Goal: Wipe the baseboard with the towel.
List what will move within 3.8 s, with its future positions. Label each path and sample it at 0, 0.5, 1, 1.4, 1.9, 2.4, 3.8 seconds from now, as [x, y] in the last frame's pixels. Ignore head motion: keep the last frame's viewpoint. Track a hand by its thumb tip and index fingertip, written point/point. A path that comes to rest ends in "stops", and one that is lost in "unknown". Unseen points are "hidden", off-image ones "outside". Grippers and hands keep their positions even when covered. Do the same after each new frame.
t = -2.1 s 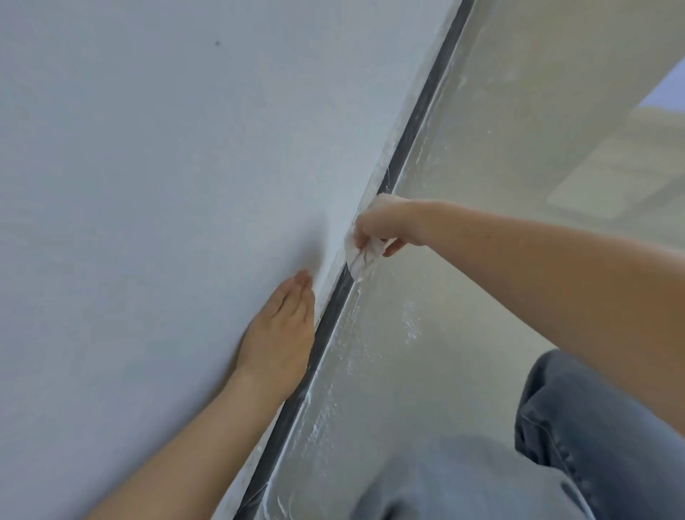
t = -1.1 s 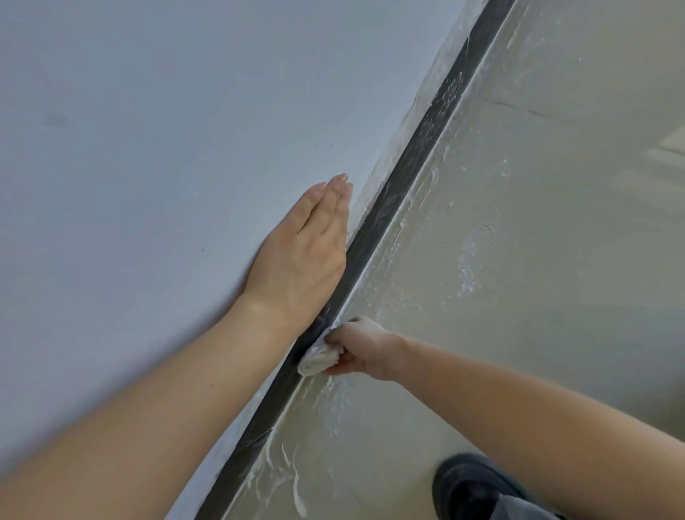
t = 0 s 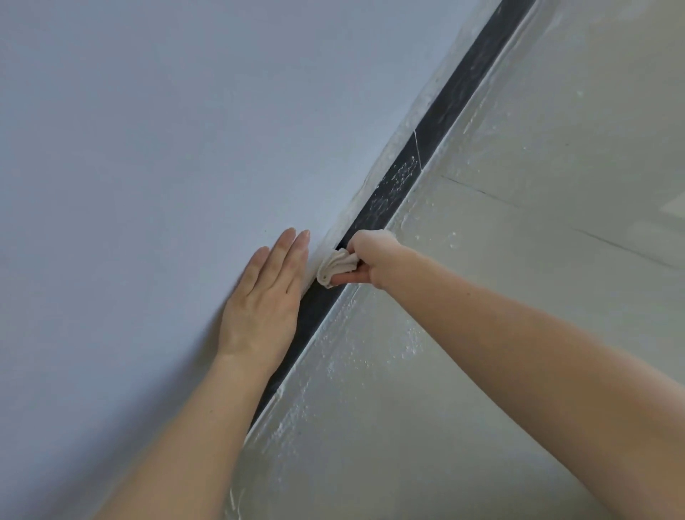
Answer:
folded white towel: [337, 266] [376, 280] [380, 223] [351, 289] [350, 278] [439, 187] [446, 126]
left hand: [281, 290]/[305, 238] [295, 281]/[300, 233] [301, 278]/[303, 234] [305, 278]/[303, 232] [304, 279]/[303, 233] [308, 276]/[303, 230] [349, 188]/[346, 133]
right hand: [346, 247]/[340, 245] [380, 271]/[380, 271] [390, 214]/[382, 213] [360, 275]/[361, 278] [359, 259]/[358, 260] [449, 181]/[443, 178] [459, 121]/[446, 123]

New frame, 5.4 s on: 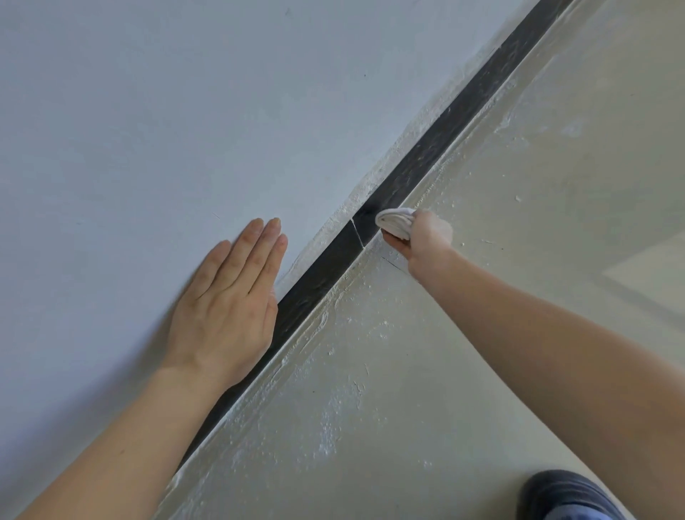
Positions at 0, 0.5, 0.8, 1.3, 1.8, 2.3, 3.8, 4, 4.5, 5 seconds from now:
folded white towel: [395, 222] [272, 372] [301, 326] [394, 219] [360, 256] [448, 149] [378, 231] [418, 186] [385, 200] [473, 126]
left hand: [267, 282]/[272, 225] [239, 274]/[264, 213] [239, 274]/[265, 215] [245, 274]/[268, 213] [316, 214]/[330, 163] [381, 138]/[389, 92] [390, 138]/[396, 99] [393, 136]/[396, 98] [395, 135]/[394, 101] [394, 142]/[411, 104]
right hand: [403, 217]/[403, 214] [273, 377]/[265, 370] [310, 326]/[297, 320] [402, 218]/[391, 218] [368, 248]/[363, 250] [461, 142]/[452, 145] [387, 224]/[385, 223] [426, 177]/[421, 180] [394, 193]/[383, 199] [479, 128]/[471, 124]

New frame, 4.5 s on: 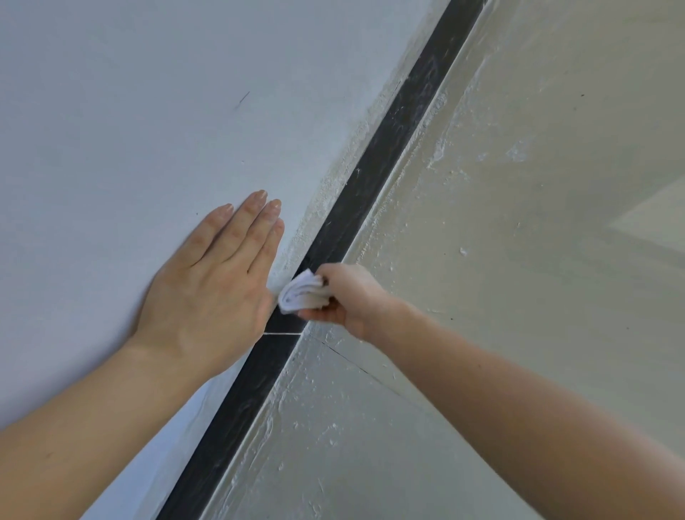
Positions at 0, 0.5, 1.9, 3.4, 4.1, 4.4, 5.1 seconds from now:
folded white towel: [303, 293] [390, 186] [473, 61] [344, 243] [400, 164] [386, 151] [403, 162]
left hand: [266, 262]/[268, 203] [265, 274]/[284, 209] [387, 84]/[406, 15] [366, 85]/[396, 33] [365, 89]/[394, 34] [370, 100]/[395, 33] [399, 86]/[413, 31]
right hand: [313, 282]/[300, 292] [397, 185]/[386, 184] [481, 39]/[476, 54] [355, 227]/[349, 236] [410, 151]/[409, 158] [395, 137]/[384, 138] [401, 148]/[385, 157]

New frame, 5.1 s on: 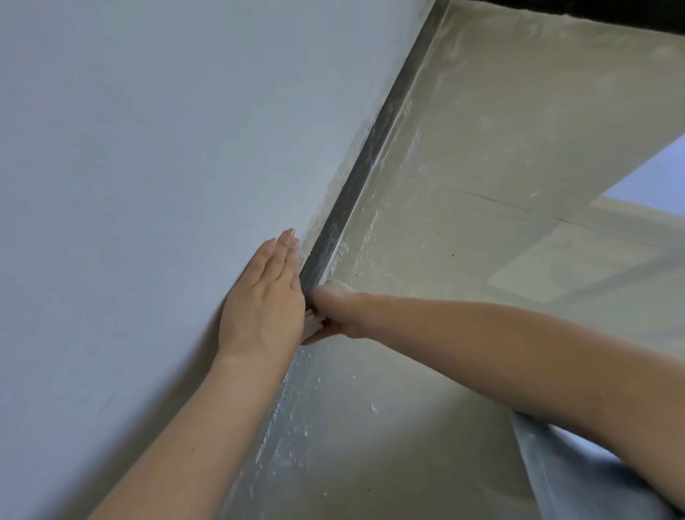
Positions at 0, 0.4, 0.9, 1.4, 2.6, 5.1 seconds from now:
folded white towel: [311, 323] [356, 216] [304, 322] [351, 220] [359, 191] [391, 142]
left hand: [302, 287]/[312, 235] [294, 272]/[282, 254] [294, 267]/[290, 237] [300, 258]/[298, 229] [318, 225]/[322, 190] [369, 115]/[378, 104]
right hand: [309, 308]/[293, 319] [366, 208]/[368, 205] [314, 305]/[301, 309] [361, 210]/[352, 211] [365, 187]/[361, 187] [390, 126]/[387, 137]

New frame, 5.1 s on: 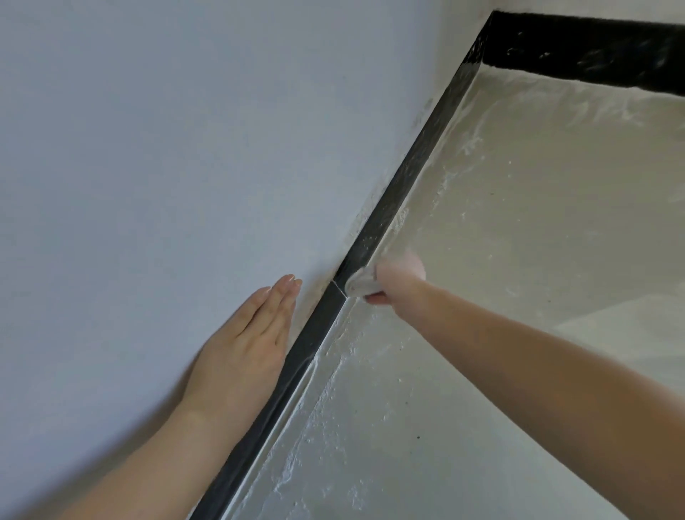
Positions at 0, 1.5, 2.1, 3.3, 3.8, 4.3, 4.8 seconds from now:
folded white towel: [363, 282] [492, 184] [344, 297] [385, 241] [333, 318] [417, 184] [415, 160]
left hand: [268, 352]/[304, 304] [406, 164]/[412, 116] [345, 221]/[363, 176] [349, 216]/[357, 182] [354, 215]/[363, 176] [361, 211]/[367, 162] [370, 215]/[385, 168]
right hand: [361, 267]/[362, 271] [498, 172]/[494, 184] [350, 282]/[344, 288] [394, 231]/[385, 242] [345, 303]/[331, 310] [427, 177]/[422, 176] [424, 150]/[415, 149]

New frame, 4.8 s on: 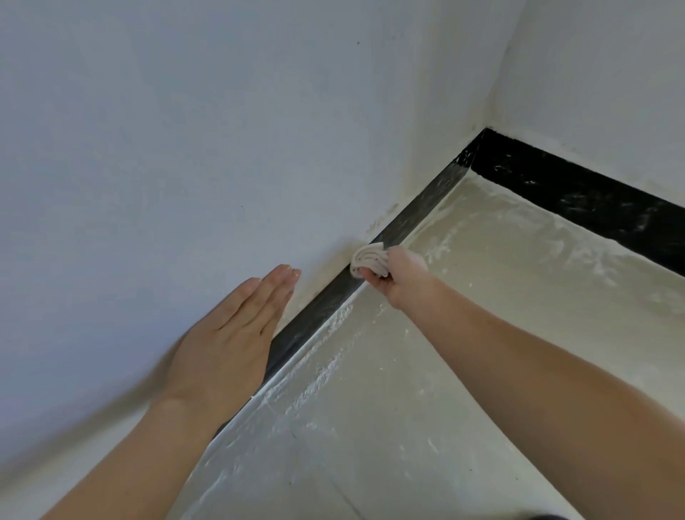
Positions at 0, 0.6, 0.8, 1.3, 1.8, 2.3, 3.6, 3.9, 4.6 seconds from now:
folded white towel: [369, 261] [296, 352] [352, 290] [371, 279] [412, 221] [369, 279] hidden [397, 258] [446, 212]
left hand: [265, 347]/[299, 295] [273, 325]/[297, 275] [271, 322]/[291, 271] [320, 289]/[339, 238] [314, 279]/[335, 239] [309, 280]/[338, 239] [382, 210]/[415, 166] [393, 196]/[402, 169] [418, 179]/[421, 154]
right hand: [378, 254]/[373, 248] [306, 341]/[291, 342] [362, 276]/[352, 272] [375, 264]/[366, 268] [416, 211]/[413, 212] [376, 265]/[369, 267] unknown

